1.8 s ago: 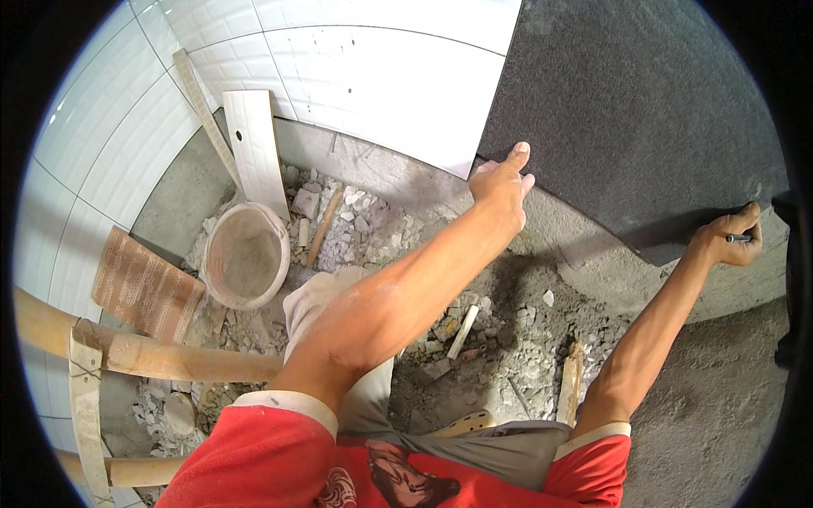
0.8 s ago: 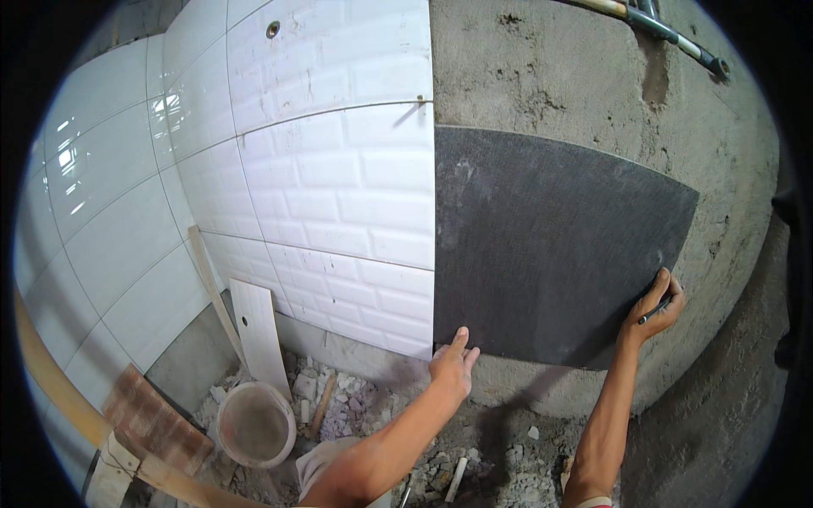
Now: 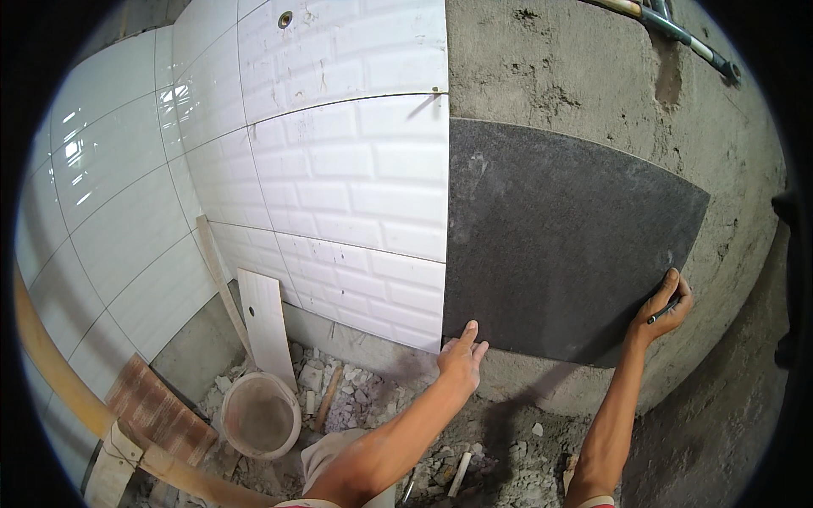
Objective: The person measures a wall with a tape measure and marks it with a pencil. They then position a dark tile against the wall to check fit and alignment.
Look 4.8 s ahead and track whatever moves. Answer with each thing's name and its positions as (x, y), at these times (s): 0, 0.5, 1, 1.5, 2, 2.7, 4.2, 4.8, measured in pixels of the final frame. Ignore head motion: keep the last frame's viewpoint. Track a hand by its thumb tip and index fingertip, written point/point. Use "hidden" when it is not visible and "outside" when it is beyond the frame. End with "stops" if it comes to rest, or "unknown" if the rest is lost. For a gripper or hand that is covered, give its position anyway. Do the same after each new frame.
large dark grey tile: (569, 239) (567, 239) (565, 240) (559, 309) (596, 390) (585, 402) (578, 395) (576, 394)
dark pencil: (663, 311) (662, 310) (662, 309) (718, 356) (674, 445) (645, 446) outside hidden
left hand: (474, 323)/(465, 337) (472, 322)/(471, 333) (471, 321)/(469, 333) (508, 358)/(500, 368) (515, 426)/(515, 429) (502, 436)/(501, 439) (519, 433)/(516, 438) (517, 443)/(514, 443)
right hand: (672, 271)/(673, 277) (672, 272)/(674, 275) (672, 270)/(674, 275) (733, 326)/(720, 331) (700, 416)/(686, 415) (667, 422)/(657, 424) outside outside

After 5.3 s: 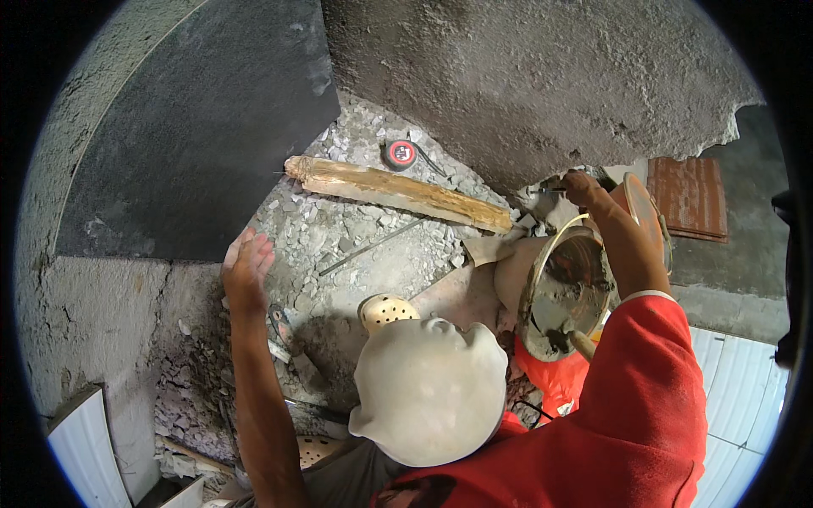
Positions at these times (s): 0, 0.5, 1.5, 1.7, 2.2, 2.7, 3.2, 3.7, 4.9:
tape measure with yellow blade: (400, 154) (400, 154) (291, 230) (230, 309) (205, 298) (186, 377) hidden hidden hidden
left hand: (245, 235)/(253, 230) (244, 221)/(256, 220) (261, 227)/(261, 223) (200, 309)/(212, 297) (77, 428)/(82, 418) unknown
right hand: (571, 191)/(567, 189) (554, 209)/(555, 208) (300, 257)/(253, 187) (222, 359)/(168, 283) (223, 298)/(192, 268) (240, 284)/(244, 269) unknown

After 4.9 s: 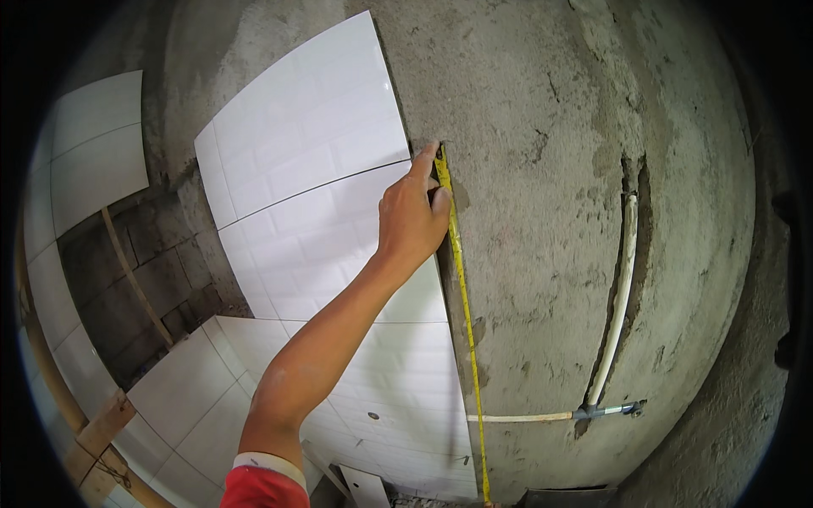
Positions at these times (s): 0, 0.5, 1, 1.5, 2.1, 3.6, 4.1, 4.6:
tape measure with yellow blade: (489, 503) (489, 506) (490, 504) (490, 502) outside (474, 468) (478, 467) (490, 460)
right hand: (489, 507)/outside (486, 502)/(485, 504) (488, 501)/(491, 506) (493, 500)/(495, 503) (494, 503)/(495, 504) (469, 465)/(471, 470) stops

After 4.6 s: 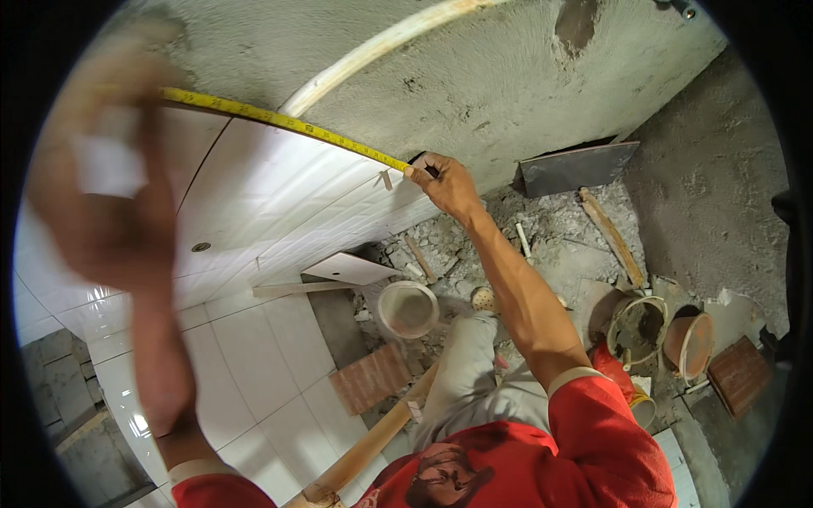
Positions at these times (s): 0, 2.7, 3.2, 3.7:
tape measure with yellow blade: (424, 166) (465, 194) stops
right hand: (405, 173)/(414, 176) (456, 191)/(460, 192) stops

